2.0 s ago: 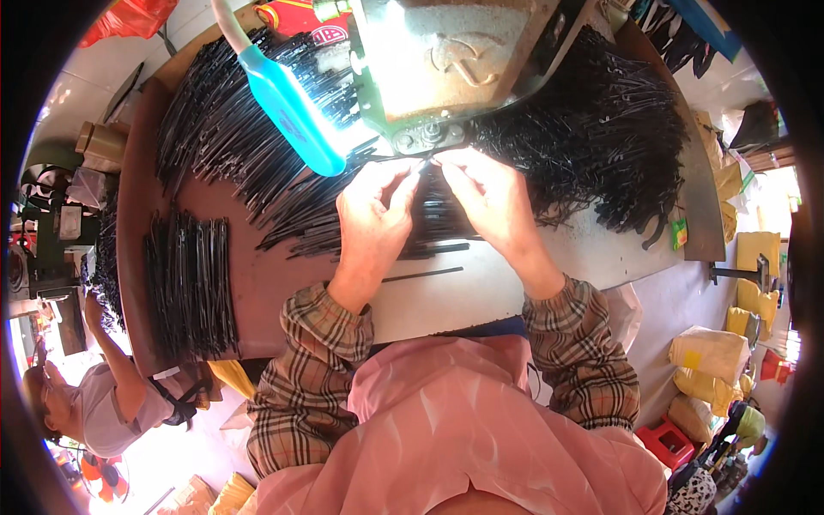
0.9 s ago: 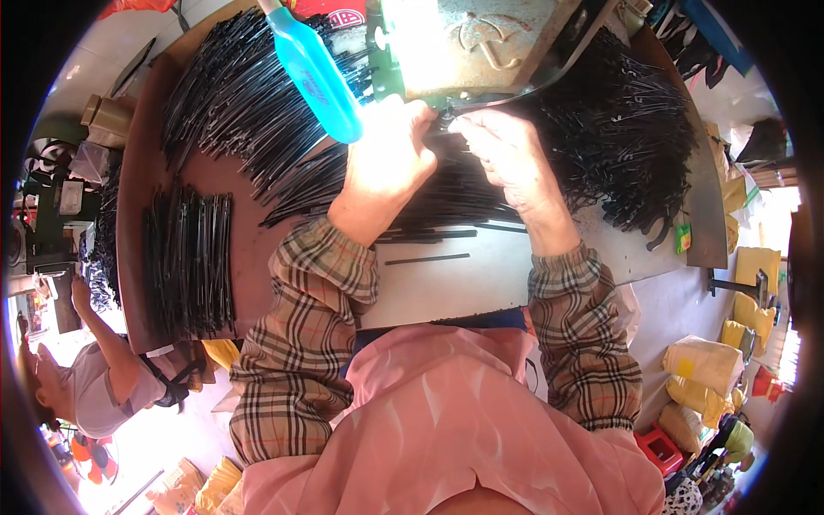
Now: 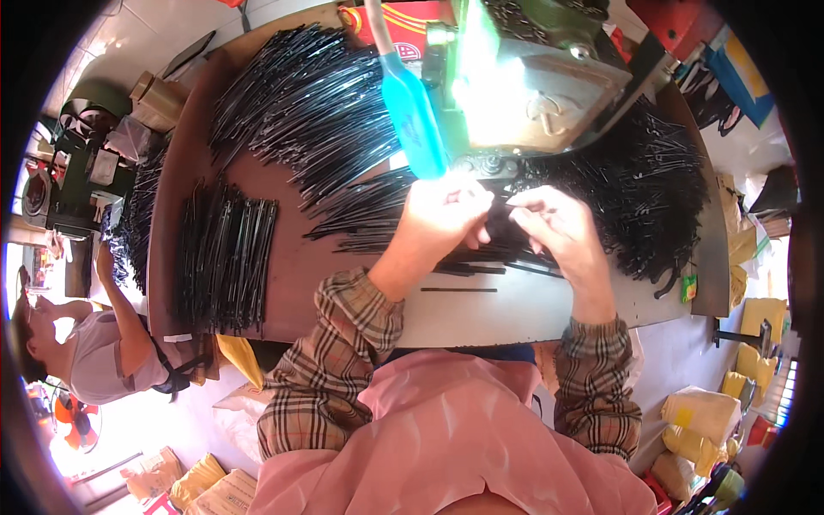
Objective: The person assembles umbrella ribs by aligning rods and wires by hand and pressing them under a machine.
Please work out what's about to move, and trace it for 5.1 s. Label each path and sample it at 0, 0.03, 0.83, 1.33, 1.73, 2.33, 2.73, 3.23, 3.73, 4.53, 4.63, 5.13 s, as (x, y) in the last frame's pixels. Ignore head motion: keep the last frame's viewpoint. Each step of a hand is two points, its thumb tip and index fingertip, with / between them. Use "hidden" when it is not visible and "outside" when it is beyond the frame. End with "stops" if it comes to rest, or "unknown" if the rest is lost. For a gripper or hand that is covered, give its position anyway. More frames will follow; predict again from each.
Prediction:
black umbrella rib assembly: (500, 200) (502, 195) (506, 198) (512, 219) (517, 203) (515, 199) (521, 190) (526, 183) (522, 187) (475, 176) (472, 179) (484, 172)
long black rib rod: hidden hidden hidden hidden (458, 176) (469, 182) (472, 172) (478, 165) (484, 163) hidden hidden hidden
left hand: (491, 208)/(490, 207) (489, 205)/(489, 204) (391, 152)/(390, 136) (380, 150)/(381, 137) (458, 174)/(454, 169) (471, 184)/(465, 179) (475, 186)/(469, 168) (473, 174)/(472, 157) (467, 180)/(482, 161) (445, 195)/(455, 175) (444, 197)/(450, 185) (460, 182)/(464, 174)
right hand: (515, 216)/(515, 211) (526, 220)/(526, 204) (504, 204)/(497, 198) (495, 207)/(487, 201) (495, 205)/(483, 193) (493, 201)/(484, 192) (498, 191)/(489, 183) (500, 184)/(491, 174) (507, 182)/(495, 175) (512, 182)/(509, 188) (517, 177)/(512, 183) (522, 171)/(516, 177)

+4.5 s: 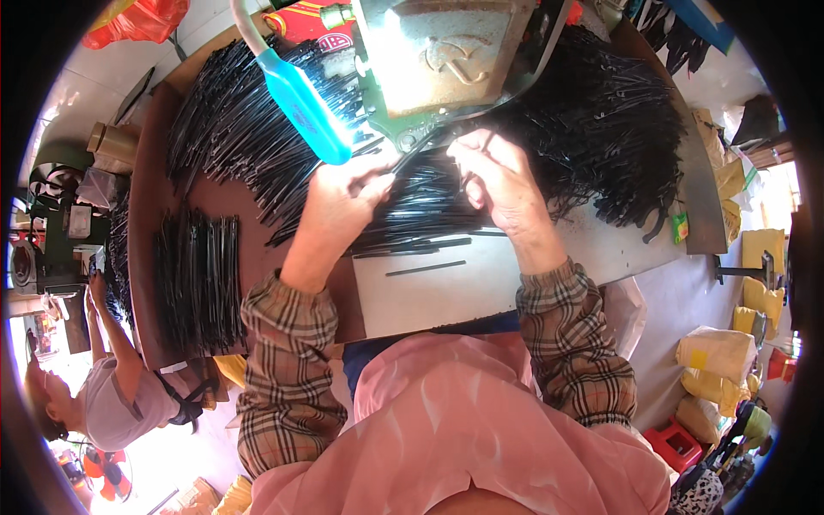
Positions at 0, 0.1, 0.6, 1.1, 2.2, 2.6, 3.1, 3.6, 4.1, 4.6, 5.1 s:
black umbrella rib assembly: (418, 149) (416, 153) (428, 143) (432, 139) (436, 125) (434, 122) (426, 163) (428, 256) (412, 247) (413, 224) (410, 221)
long thin wire: hidden hidden hidden hidden hidden hidden hidden hidden hidden (456, 256) (443, 241)
left hand: (390, 176)/(398, 154) (390, 178)/(396, 165) (404, 159)/(407, 150) (403, 152)/(409, 140) (413, 128)/(409, 128) (407, 118)/(409, 127) (390, 177)/(388, 168) (406, 228)/(426, 231) (433, 205)/(426, 178) (432, 180)/(427, 153) (428, 178)/(425, 152)
right hand: (458, 147)/(457, 154) (464, 142)/(461, 148) (468, 134)/(464, 142) (464, 128)/(465, 133) (470, 117)/(469, 118) (467, 115)/(467, 117) (484, 159)/(484, 157) (618, 195)/(622, 187) (591, 183)/(582, 172) (438, 163)/(433, 159) (434, 163)/(432, 170)

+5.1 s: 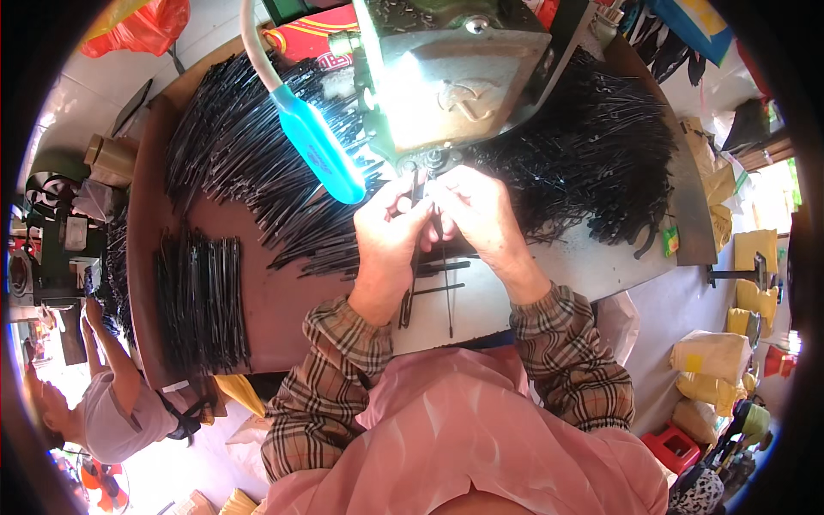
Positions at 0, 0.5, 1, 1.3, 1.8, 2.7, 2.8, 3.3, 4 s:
black umbrella rib assembly: (413, 245) (420, 236) (418, 232) (418, 235) (411, 228) (417, 214) (420, 208) (422, 207) (429, 231)
long thin wire: (445, 264) (448, 257) (447, 253) (454, 255) (447, 253) (432, 243) (433, 241) (436, 241) (456, 251)
left hand: (431, 203)/(428, 177) (437, 189)/(437, 170) (440, 177)/(439, 162) (437, 180)/(434, 163) (421, 241)/(425, 241) (431, 219)/(435, 219) (433, 219)/(438, 219) (435, 220)/(440, 223) (439, 219)/(451, 224)
right hand: (438, 189)/(435, 195) (439, 173)/(437, 182) (442, 162)/(436, 174) (444, 159)/(438, 171) (441, 161)/(439, 174) (432, 172)/(433, 181) (435, 172)/(434, 180) (438, 173)/(435, 179) (440, 168)/(434, 178)

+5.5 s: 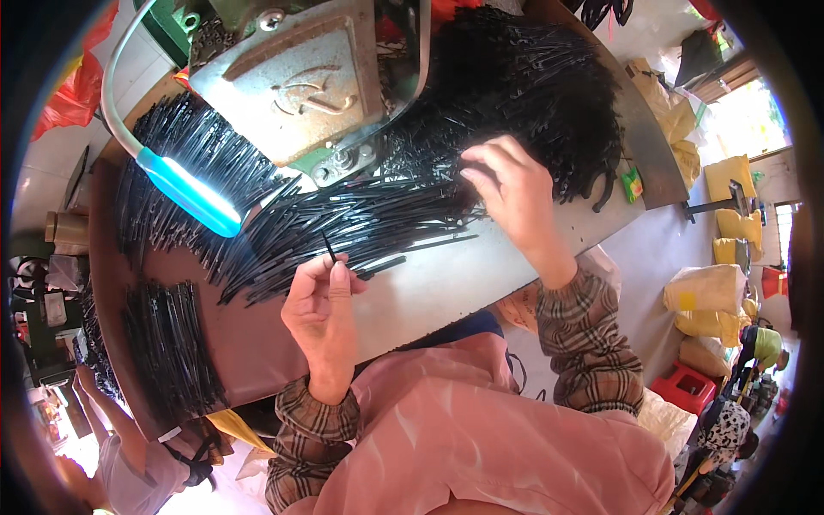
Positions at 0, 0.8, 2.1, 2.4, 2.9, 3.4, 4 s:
short black rib rod: (333, 257) (357, 203) (334, 171) (332, 171) (333, 165) (346, 180) (385, 207)
short thin wire: hidden (407, 167) (355, 157) (350, 157) (361, 159) hidden hidden
left hand: (340, 269)/(344, 262) (359, 213)/(359, 201) (323, 186)/(325, 165) (319, 182)/(325, 161) (323, 199)/(330, 167) (332, 186)/(328, 179) (369, 215)/(358, 205)
right hand: (464, 177)/(469, 165) (411, 148)/(406, 163) (357, 169)/(356, 167) (356, 165)/(355, 167) (364, 168)/(364, 166) (363, 187)/(364, 184) (400, 195)/(393, 194)

